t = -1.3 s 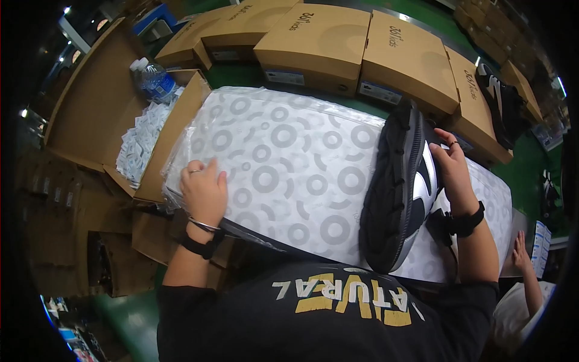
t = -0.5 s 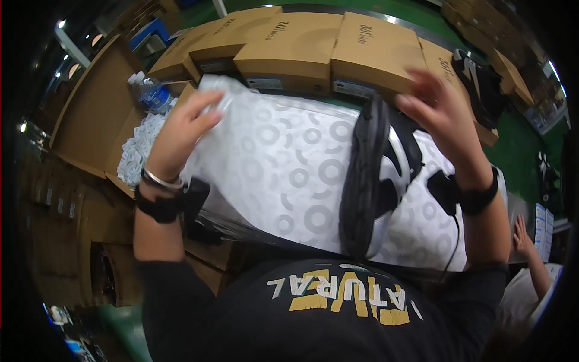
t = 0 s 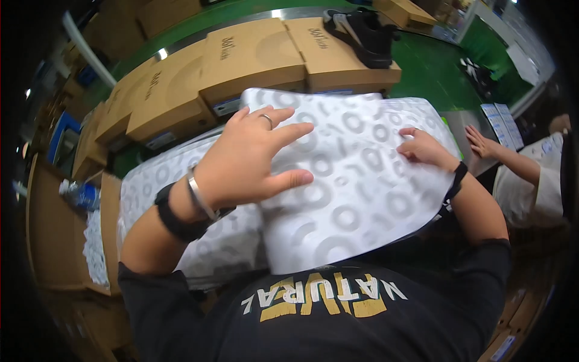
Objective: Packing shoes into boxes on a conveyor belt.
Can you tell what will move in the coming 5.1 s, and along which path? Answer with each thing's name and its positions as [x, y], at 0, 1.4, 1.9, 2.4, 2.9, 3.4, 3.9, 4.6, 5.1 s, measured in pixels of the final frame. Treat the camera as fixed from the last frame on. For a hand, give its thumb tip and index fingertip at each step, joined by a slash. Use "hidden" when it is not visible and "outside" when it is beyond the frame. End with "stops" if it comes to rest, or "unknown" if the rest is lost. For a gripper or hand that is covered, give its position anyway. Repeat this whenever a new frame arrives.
patterned white wrapping paper sheet: [344, 176] [326, 215] [333, 205] [341, 172] [354, 171] [356, 163] [370, 34] [367, 50] [367, 50]
brown cardboard shoe box: [342, 62] [342, 62] [342, 62] [342, 62] [346, 52] [364, 48] [364, 48] [357, 60] [349, 60]
left hand: [302, 179]/[305, 128] [322, 177]/[328, 138] [332, 156]/[326, 101] [263, 83]/[251, 62] [327, 159]/[309, 117] [325, 195]/[290, 148] [333, 1]/[339, 17] [96, 173]/[91, 183] [133, 91]/[129, 88]
right hand: [400, 149]/[398, 134] [456, 177]/[456, 172] [437, 190]/[439, 176] [385, 56]/[396, 29] [396, 55]/[402, 45] [423, 185]/[407, 149] [414, 41]/[398, 45] [371, 103]/[369, 80] [362, 106]/[359, 83]

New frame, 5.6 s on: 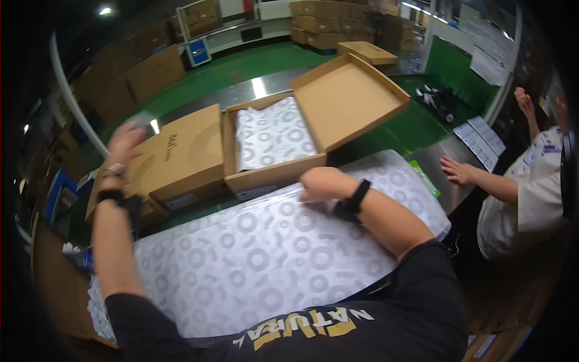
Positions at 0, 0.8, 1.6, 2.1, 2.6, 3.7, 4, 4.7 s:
brown cardboard shoe box: [273, 145] [259, 139] [241, 135] stops
left hand: [139, 129]/[140, 124] [236, 150]/[233, 151] [115, 211]/[98, 207] [115, 210]/[100, 205] [112, 205]/[100, 207] [164, 179]/[172, 157] [187, 183]/[195, 148] [204, 204]/[199, 182]
right hand: [303, 201]/[313, 190] [313, 174]/[298, 148] [379, 269]/[365, 225] [380, 271]/[368, 225] [379, 270]/[367, 225] [238, 172]/[235, 153] [244, 173]/[238, 166] [232, 197]/[237, 175]

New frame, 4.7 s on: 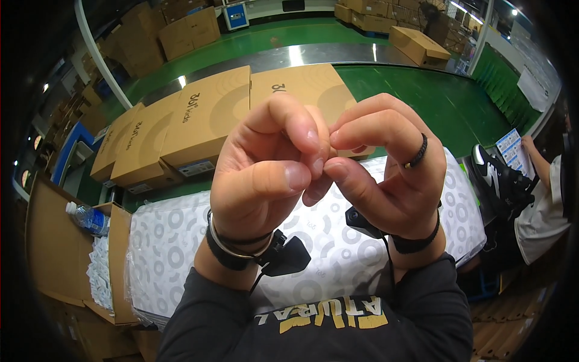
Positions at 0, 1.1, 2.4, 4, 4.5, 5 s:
left hand: [295, 172]/[296, 140] [308, 182]/[305, 141] [323, 172]/[324, 84] [333, 169]/[347, 144] [291, 167]/[289, 131] [279, 151]/[273, 93]
right hand: [325, 169]/[339, 143] [324, 169]/[339, 139] [347, 146]/[308, 94] [338, 149]/[319, 105] [319, 156]/[318, 93] [315, 143]/[318, 109]

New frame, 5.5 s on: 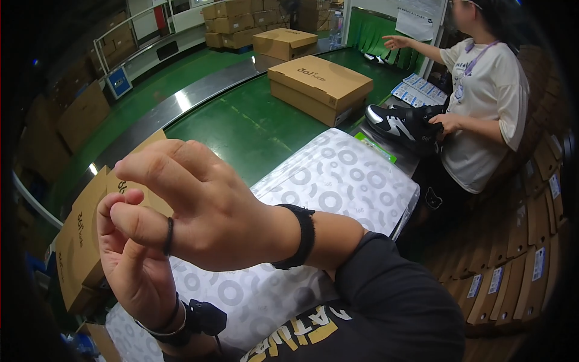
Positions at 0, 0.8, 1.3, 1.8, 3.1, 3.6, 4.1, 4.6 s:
left hand: [139, 231]/[119, 189] [140, 260]/[122, 218] [143, 248]/[122, 212] [141, 252]/[117, 217] [142, 247]/[126, 216] [139, 239]/[128, 196] [144, 244]/[128, 206] [141, 246]/[134, 195]
right hand: [146, 229]/[132, 211] [148, 247]/[128, 230] [149, 251]/[126, 231] [143, 256]/[128, 238] [149, 264]/[137, 252] [146, 257]/[130, 242] [152, 264]/[143, 254] [149, 255]/[149, 246]

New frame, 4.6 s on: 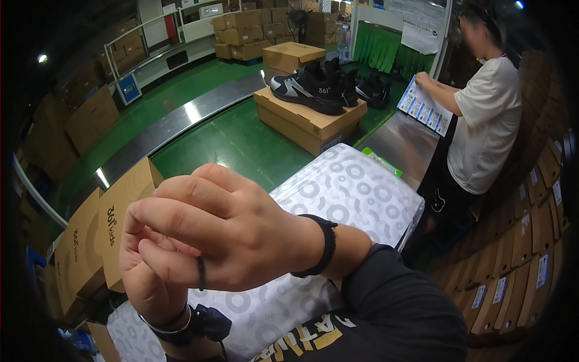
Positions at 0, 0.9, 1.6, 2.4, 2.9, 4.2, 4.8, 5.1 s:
left hand: [157, 246]/[153, 199] [155, 283]/[161, 237] [168, 253]/[157, 229] outside outside outside outside outside
right hand: [166, 254]/[167, 245] [164, 278]/[173, 276] [170, 256]/[168, 253] [252, 344]/[242, 331] [352, 326]/[374, 330] [454, 236]/[458, 250] [467, 213]/[468, 229] [464, 219]/[463, 235]

